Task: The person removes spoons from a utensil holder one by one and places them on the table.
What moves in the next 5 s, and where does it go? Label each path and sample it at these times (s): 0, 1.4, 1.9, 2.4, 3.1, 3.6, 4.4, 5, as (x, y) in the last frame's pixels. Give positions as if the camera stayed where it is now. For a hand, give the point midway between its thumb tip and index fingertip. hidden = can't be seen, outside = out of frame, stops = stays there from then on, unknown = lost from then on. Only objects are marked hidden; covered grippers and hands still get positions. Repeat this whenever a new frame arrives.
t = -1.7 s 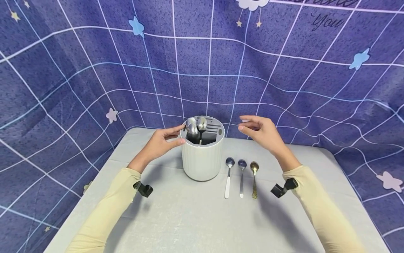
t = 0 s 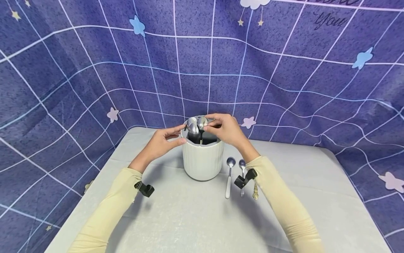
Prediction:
spoon with pale yellow handle: (202, 131) (202, 127) (202, 121) (202, 115) (224, 104) (251, 118) (273, 152) (275, 170)
right hand: (199, 123) (199, 118) (200, 107) (201, 95) (226, 80) (254, 94) (274, 128) (274, 144)

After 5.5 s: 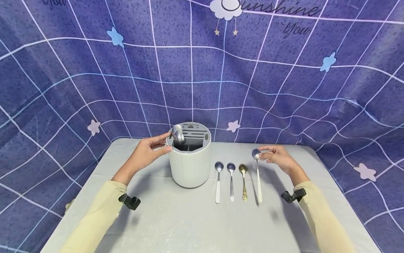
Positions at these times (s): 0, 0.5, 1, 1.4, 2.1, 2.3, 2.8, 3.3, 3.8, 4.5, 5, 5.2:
spoon with pale yellow handle: (258, 176) (256, 182) (254, 181) (253, 180) (252, 182) (249, 179) stops
right hand: (255, 153) (252, 157) (251, 160) (251, 162) (252, 164) (254, 165) (255, 154) (239, 134) (207, 125) (180, 132) (177, 134) (177, 134)

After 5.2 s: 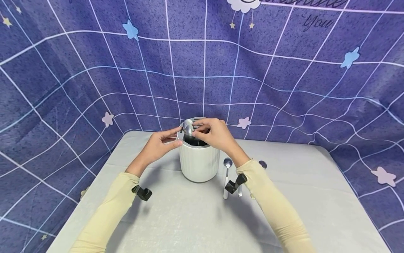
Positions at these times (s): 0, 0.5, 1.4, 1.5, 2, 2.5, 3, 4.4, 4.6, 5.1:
silver spoon: (189, 131) (189, 130) (191, 131) (192, 130) (195, 122) (195, 116) (208, 110) (265, 142) (270, 146) (278, 158)
right hand: (188, 129) (185, 130) (188, 125) (189, 123) (192, 111) (192, 97) (205, 89) (263, 121) (268, 125) (274, 137)

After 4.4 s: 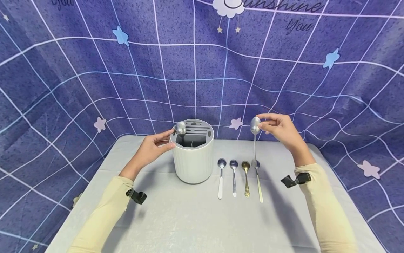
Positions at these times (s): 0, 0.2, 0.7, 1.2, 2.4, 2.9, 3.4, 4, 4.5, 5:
silver spoon: (255, 141) (261, 144) (266, 154) (270, 165) (268, 175) stops
right hand: (253, 121) (258, 125) (264, 137) (268, 148) (264, 160) (265, 162) (269, 163) (267, 148) (248, 128) (221, 119)

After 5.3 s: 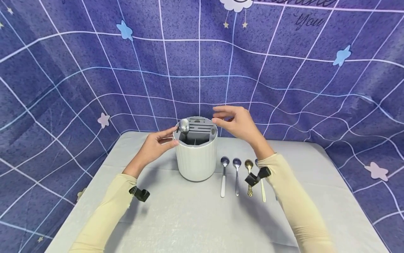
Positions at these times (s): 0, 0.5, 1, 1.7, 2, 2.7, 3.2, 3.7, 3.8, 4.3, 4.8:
long slender silver spoon: (184, 129) (184, 129) (185, 129) (184, 129) (184, 129) (187, 129) (186, 126) (188, 122) (187, 120) (192, 113) (202, 105)
right hand: (208, 115) (189, 119) (183, 121) (181, 126) (181, 126) (184, 125) (183, 120) (184, 110) (184, 107) (190, 92) (202, 84)

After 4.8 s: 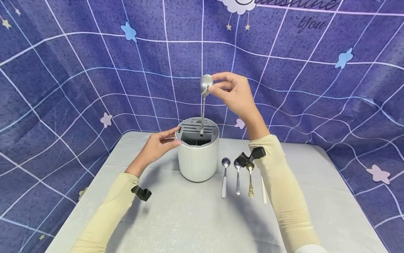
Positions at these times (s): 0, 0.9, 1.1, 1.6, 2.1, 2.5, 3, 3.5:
long slender silver spoon: (204, 105) (237, 118) (244, 124) (256, 138) (269, 149) (277, 161) (283, 169) (289, 177)
right hand: (205, 85) (240, 95) (246, 102) (257, 115) (269, 128) (276, 139) (280, 148) (285, 157)

